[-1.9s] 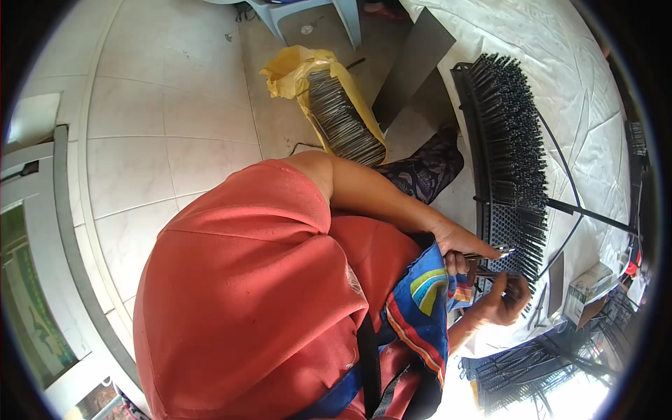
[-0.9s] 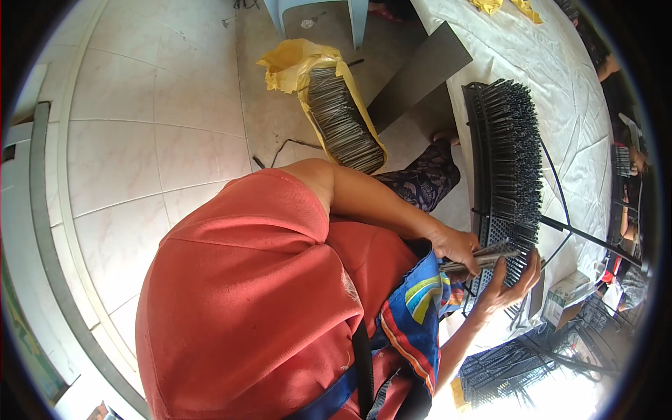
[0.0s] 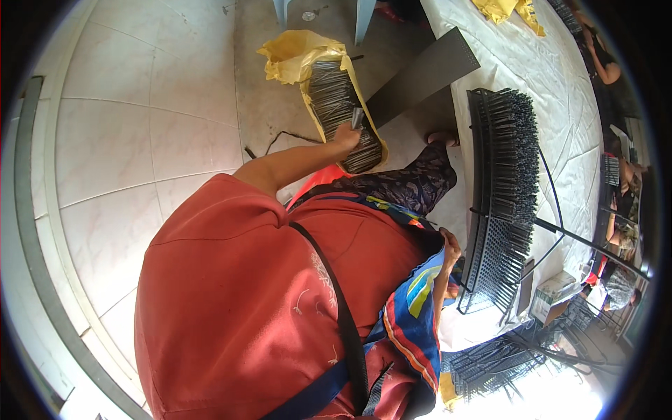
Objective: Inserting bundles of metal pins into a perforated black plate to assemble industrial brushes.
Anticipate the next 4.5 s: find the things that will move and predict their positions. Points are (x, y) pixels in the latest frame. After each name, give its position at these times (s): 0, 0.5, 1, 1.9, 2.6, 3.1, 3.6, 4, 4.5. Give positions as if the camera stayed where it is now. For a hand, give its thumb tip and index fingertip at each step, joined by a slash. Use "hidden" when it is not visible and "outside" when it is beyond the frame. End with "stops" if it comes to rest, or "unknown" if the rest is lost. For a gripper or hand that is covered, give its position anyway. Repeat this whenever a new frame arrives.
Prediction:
bundle of metal pins: (355, 124) (392, 125) (374, 140) (467, 260) (464, 249) (465, 251) (465, 246) stops
small bunch of metal pins: hidden hidden hidden hidden hidden (475, 279) (514, 284) (514, 279) (517, 271)
left hand: (358, 129)/(359, 128) (392, 131)/(393, 130) (380, 147)/(379, 150) (452, 273)/(457, 275) (459, 264)/(458, 266) (459, 267)/(457, 270) (464, 257)/(461, 258) stops
right hand: (442, 229)/(442, 224) (438, 235)/(438, 230) (432, 232)/(431, 227) (498, 291)/(497, 273) (475, 273)/(472, 268) (483, 281)/(482, 280) (511, 285)/(515, 286) (513, 274)/(518, 275) (517, 268)/(523, 265)

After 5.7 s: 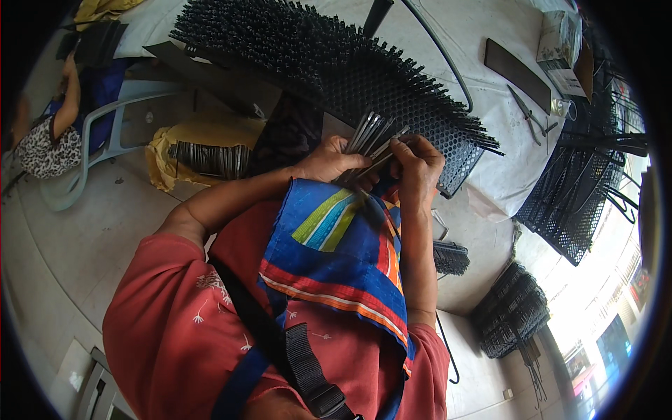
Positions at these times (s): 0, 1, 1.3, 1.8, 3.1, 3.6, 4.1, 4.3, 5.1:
bundle of metal pins: (366, 145) (360, 143) (364, 143) (359, 141) (361, 148) (365, 150) (362, 142) (359, 142) (344, 135)
small bunch of metal pins: (386, 156) (471, 126) (467, 117) (455, 112) (467, 124) hidden hidden hidden hidden
left hand: (371, 161)/(379, 163) (365, 159)/(373, 158) (368, 156)/(376, 156) (366, 154)/(372, 154) (367, 159)/(372, 160) (371, 164)/(379, 164) (366, 152)/(378, 153) (363, 155)/(373, 151) (348, 150)/(357, 151)
right hand: (395, 140)/(395, 146) (460, 126)/(466, 122) (457, 116)/(464, 114) (447, 111)/(453, 107) (460, 118)/(464, 116) (398, 144)/(403, 142) (364, 176)/(359, 168) (379, 166)/(384, 165) (423, 100)/(428, 96)

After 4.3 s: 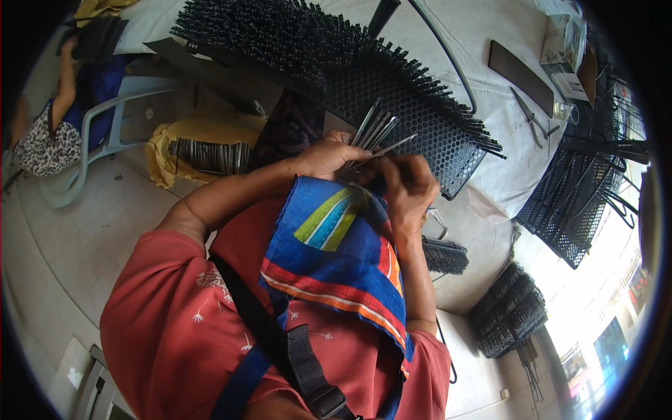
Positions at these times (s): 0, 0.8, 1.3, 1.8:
bundle of metal pins: (366, 139) (352, 131) stops
small bunch of metal pins: hidden (422, 91) (419, 92) (404, 61)
left hand: (371, 152)/(380, 148) (356, 146)/(365, 148) stops
right hand: (387, 163)/(392, 162) (432, 98)/(438, 95) (407, 89)/(413, 82) (399, 59)/(405, 52)

